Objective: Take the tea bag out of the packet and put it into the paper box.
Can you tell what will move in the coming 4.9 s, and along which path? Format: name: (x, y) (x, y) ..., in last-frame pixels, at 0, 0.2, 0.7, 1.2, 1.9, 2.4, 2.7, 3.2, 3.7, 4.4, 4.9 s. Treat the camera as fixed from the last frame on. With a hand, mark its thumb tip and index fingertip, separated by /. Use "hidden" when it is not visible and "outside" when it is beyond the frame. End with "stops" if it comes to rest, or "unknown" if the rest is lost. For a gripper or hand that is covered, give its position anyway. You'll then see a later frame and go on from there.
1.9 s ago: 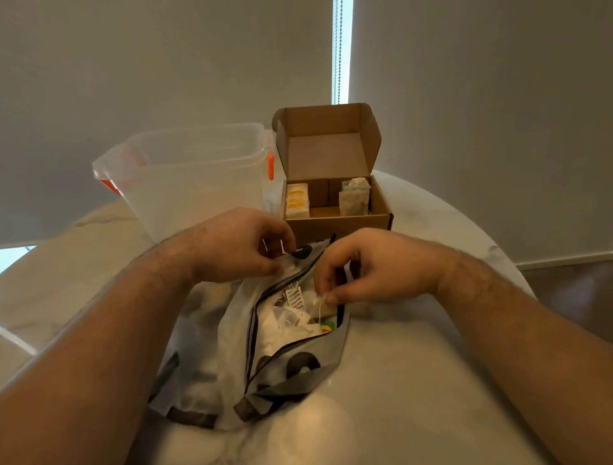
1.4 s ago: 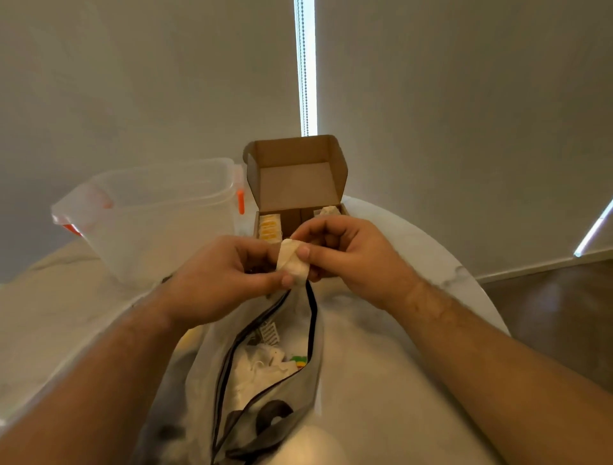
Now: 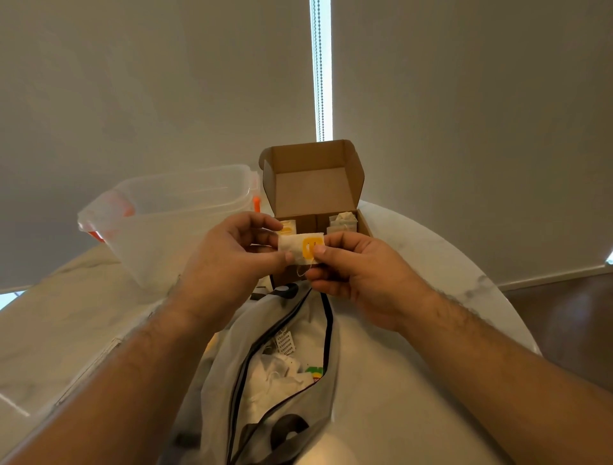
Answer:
translucent zip packet: (268, 379) (268, 379) (268, 379) (268, 379) (268, 379) (268, 379) (268, 379) (268, 379) (268, 379) (264, 389) (262, 391)
tea bag with yellow tag: (302, 248) (303, 249) (311, 241) (291, 253) stops
left hand: (291, 258)/(282, 229) (293, 253)/(286, 233) (275, 258)/(275, 244) (276, 257)/(277, 249) (274, 257)/(276, 253) (275, 259)/(278, 253) (276, 260)/(278, 254) (276, 260)/(278, 254) (278, 257)/(275, 250) (252, 325)/(262, 306) (257, 347)/(253, 295)
right hand: (318, 248)/(310, 245) (312, 252)/(306, 247) (306, 234)/(302, 226) (301, 252)/(294, 241) (290, 261)/(299, 248) (287, 259)/(298, 248) (285, 257)/(301, 251) (291, 253)/(301, 239) (300, 245)/(305, 235) (283, 365)/(278, 348) (271, 390)/(280, 366)

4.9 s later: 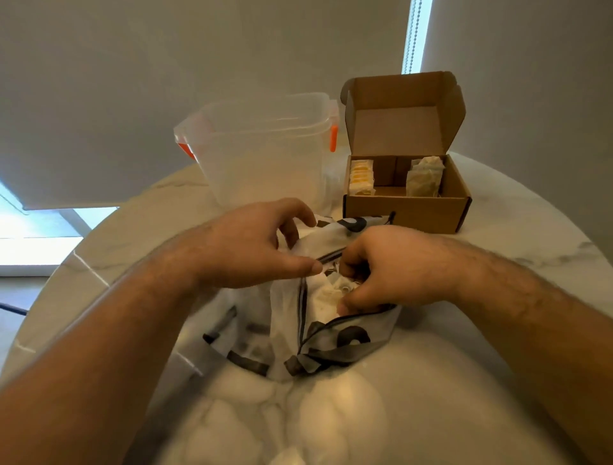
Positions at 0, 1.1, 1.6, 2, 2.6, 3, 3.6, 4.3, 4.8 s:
translucent zip packet: (321, 307) (312, 297) stops
white tea bag with string: hidden (320, 257) (305, 210) (316, 199) (381, 152) (416, 113) (421, 184) (420, 184) (428, 181)
left hand: (325, 263)/(324, 218) (317, 277)/(307, 259) (293, 218)/(294, 210) (296, 182)/(307, 171) (376, 148)/(370, 117) (359, 193)/(366, 184) (352, 194)/(363, 182) stops
right hand: (332, 305)/(342, 287) (348, 258)/(339, 240) (350, 241)/(341, 231) (362, 219)/(341, 198) (393, 146)/(390, 124) (433, 109)/(432, 91) (431, 171)/(428, 167) (436, 176)/(440, 161) (390, 222)/(391, 216)

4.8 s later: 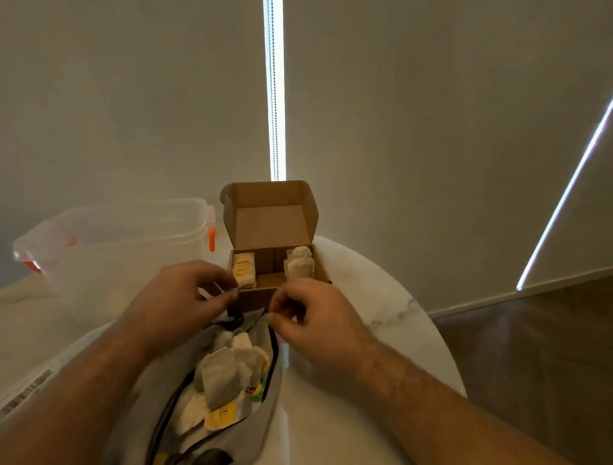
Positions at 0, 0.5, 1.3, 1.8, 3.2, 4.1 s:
white tea bag with string: hidden (242, 362) (258, 321) (264, 305) (298, 269) (295, 275)
white tea bag with string: hidden (217, 395) (202, 333) (213, 334) (240, 345) (235, 335)
left hand: (235, 294)/(241, 283) (224, 379)/(217, 367) (204, 310)/(212, 304) (209, 312)/(220, 307) (239, 300)/(248, 280) (236, 298)/(248, 278)
right hand: (268, 315)/(268, 310) (252, 360)/(245, 340) (277, 316)/(270, 307) (284, 303)/(279, 291) (305, 255)/(303, 251) (290, 277)/(276, 270)

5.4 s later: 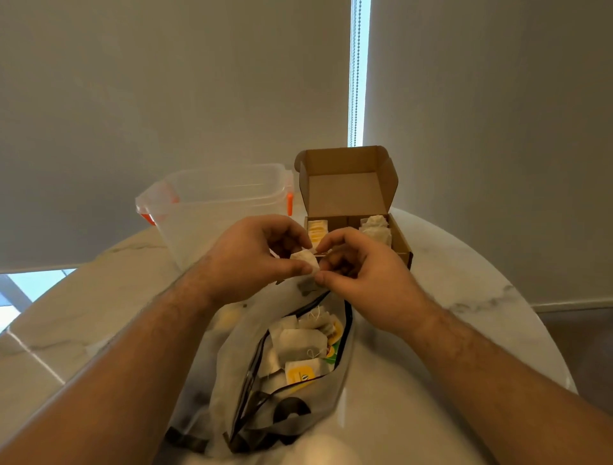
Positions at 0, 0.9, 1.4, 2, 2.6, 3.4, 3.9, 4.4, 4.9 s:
white tea bag with string: (305, 262) (374, 230) (376, 242) (371, 249) hidden hidden hidden hidden hidden
tea bag with yellow tag: hidden hidden hidden hidden (308, 339) (326, 254) (326, 262) (327, 227) (323, 247)
left hand: (312, 266)/(311, 245) (312, 254)/(318, 240) (310, 256)/(317, 249) (309, 258)/(317, 247) (310, 331)/(303, 317) (319, 270)/(319, 256) (310, 261)/(323, 259) (316, 243)/(313, 241) (307, 253)/(307, 247)
right hand: (316, 273)/(318, 249) (375, 219)/(373, 210) (381, 231)/(379, 223) (364, 251)/(352, 245) (320, 292)/(317, 285) (344, 253)/(336, 237) (344, 240)/(338, 241) (331, 224)/(331, 216) (331, 248)/(329, 246)

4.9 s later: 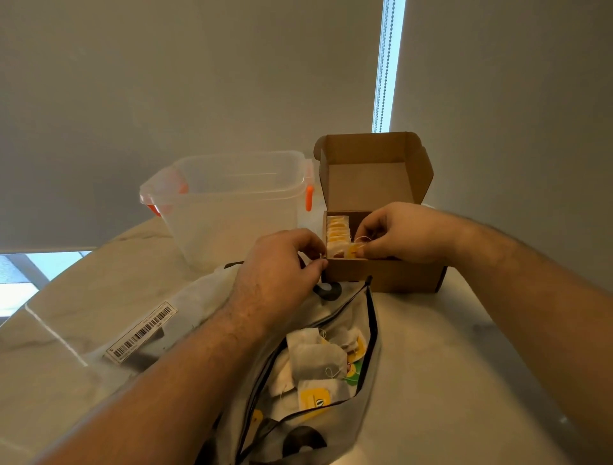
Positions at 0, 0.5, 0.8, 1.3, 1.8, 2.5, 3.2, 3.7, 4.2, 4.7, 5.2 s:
tea bag with green tag: (318, 361) (318, 361) (318, 361) (318, 361) (318, 361) (314, 360) (328, 291) (346, 259) (410, 167) (413, 210) (416, 239)
white tea bag with string: (303, 337) (303, 337) (303, 337) (303, 337) (303, 337) (301, 327) (305, 316) (308, 318) (310, 321) (310, 327) (310, 330)
left hand: (327, 254)/(327, 247) (327, 254)/(327, 248) (327, 255)/(327, 250) (329, 256)/(327, 250) (331, 255)/(329, 248) (299, 322)/(297, 319) (299, 296)/(312, 270) (340, 279)/(340, 276) (341, 267)/(345, 244) (336, 267)/(344, 249) (336, 268)/(344, 249)
right hand: (353, 249)/(351, 246) (346, 248)/(353, 258) (338, 246)/(345, 257) (356, 238)/(353, 252) (357, 229)/(358, 234) (322, 352)/(320, 344) (358, 290)/(328, 287) (350, 245)/(343, 236) (416, 143)/(408, 140) (411, 195)/(409, 183) (405, 231)/(405, 222)

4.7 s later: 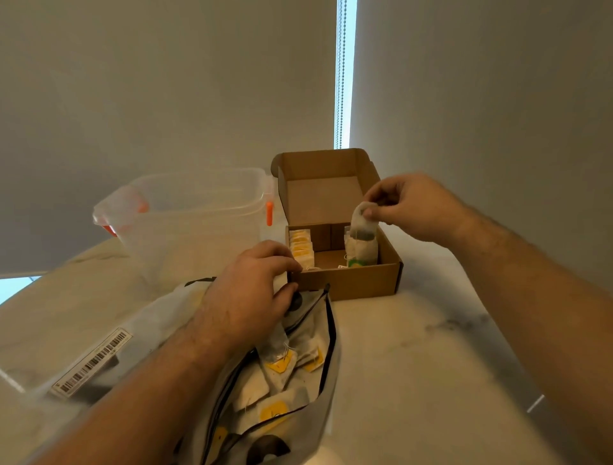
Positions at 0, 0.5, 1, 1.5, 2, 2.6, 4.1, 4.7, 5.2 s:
tea bag with green tag: (364, 222) (370, 248) (360, 253) (358, 260) (357, 260) (357, 260) hidden hidden hidden
white tea bag with string: (274, 340) (273, 344) (274, 344) (274, 341) (270, 333) (279, 286) (363, 248) stops
left hand: (296, 279)/(304, 261) (296, 280)/(304, 261) (298, 280)/(306, 261) (293, 276)/(305, 258) (294, 277)/(295, 263) (265, 284)/(270, 271) (295, 272)/(300, 258) (292, 272)/(300, 258) (288, 271)/(299, 256)
right hand: (365, 208)/(363, 197) (362, 241)/(363, 233) (354, 255)/(344, 250) (354, 262)/(343, 259) (335, 250)/(320, 242) (291, 303)/(287, 286) (370, 236)/(368, 230) (370, 256)/(358, 228) (370, 250)/(361, 226)

